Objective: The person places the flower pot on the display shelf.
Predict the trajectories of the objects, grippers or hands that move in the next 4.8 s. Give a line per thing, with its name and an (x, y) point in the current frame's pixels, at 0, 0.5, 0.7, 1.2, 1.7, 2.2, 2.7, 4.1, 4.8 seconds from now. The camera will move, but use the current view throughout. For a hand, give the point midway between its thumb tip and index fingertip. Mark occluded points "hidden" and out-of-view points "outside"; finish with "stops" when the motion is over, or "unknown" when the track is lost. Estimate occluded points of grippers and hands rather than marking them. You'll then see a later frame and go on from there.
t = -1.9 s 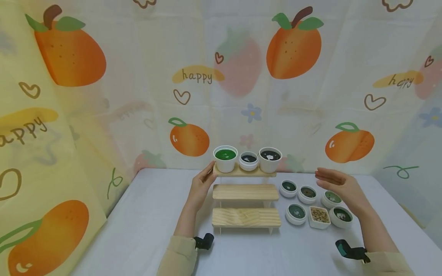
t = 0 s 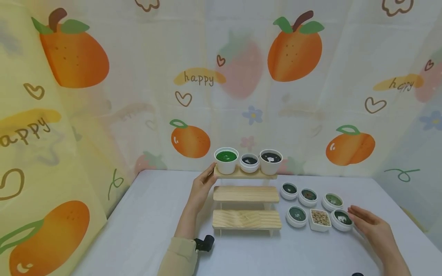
round white pot with dark green filling: (342, 220) (342, 220) (342, 220) (342, 220) (344, 219) (345, 214) (339, 208) (301, 193) (282, 189)

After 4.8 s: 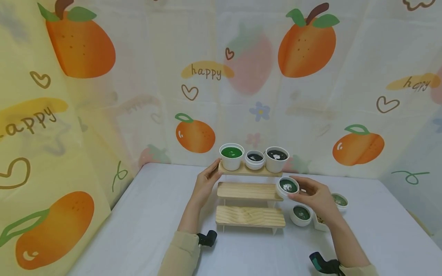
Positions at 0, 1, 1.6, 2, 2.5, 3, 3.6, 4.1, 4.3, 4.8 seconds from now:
round white pot with dark green filling: (287, 188) (257, 185) (237, 185) (232, 185) stops
right hand: (284, 185) (254, 182) (234, 182) (228, 182) (226, 182) (226, 182) (226, 182) (229, 182) (233, 182) (243, 184)

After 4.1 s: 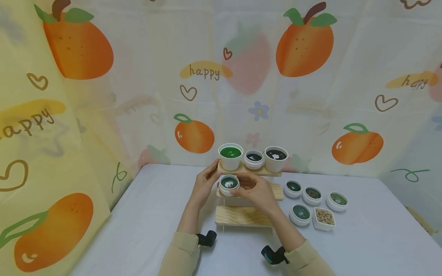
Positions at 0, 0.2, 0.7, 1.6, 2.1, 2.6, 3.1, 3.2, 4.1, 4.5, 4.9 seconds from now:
right hand: (229, 182) (232, 182) (243, 184) (267, 186) (284, 187) (303, 189) (317, 192) (318, 193) (321, 207) (320, 211) (321, 215)

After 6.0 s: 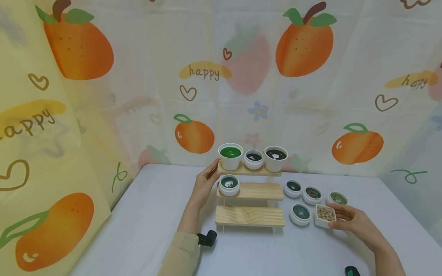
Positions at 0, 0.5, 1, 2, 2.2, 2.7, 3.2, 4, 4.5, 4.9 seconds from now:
square white pot with pebbles: (325, 215) (326, 211) (322, 207) (308, 201) (305, 199) (294, 192) (279, 187) (261, 185) (254, 185) (253, 185)
right hand: (322, 213) (323, 208) (318, 205) (304, 198) (301, 195) (290, 191) (277, 185) (258, 183) (251, 183) (250, 183)

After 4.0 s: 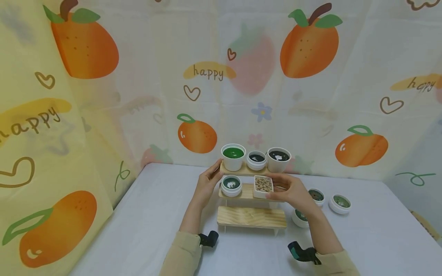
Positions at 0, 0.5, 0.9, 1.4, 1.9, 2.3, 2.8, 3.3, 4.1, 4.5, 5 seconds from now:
square white pot with pebbles: (263, 186) (257, 186) stops
right hand: (261, 184) (254, 184) (252, 184) (252, 183) (252, 183) (253, 182) (262, 184) (278, 187) (295, 195) (298, 199) (298, 205)

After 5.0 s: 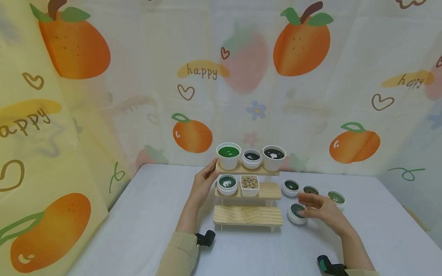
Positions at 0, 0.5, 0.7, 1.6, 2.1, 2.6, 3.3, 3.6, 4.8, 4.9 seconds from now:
round white pot with teal filling: (298, 213) (299, 213) (299, 213) (298, 212) (298, 206) (298, 198) (289, 188) (283, 187) (275, 187) (276, 187)
right hand: (294, 202) (294, 208) (294, 209) (293, 208) (293, 202) (293, 194) (286, 186) (280, 184) (270, 182) (270, 182)

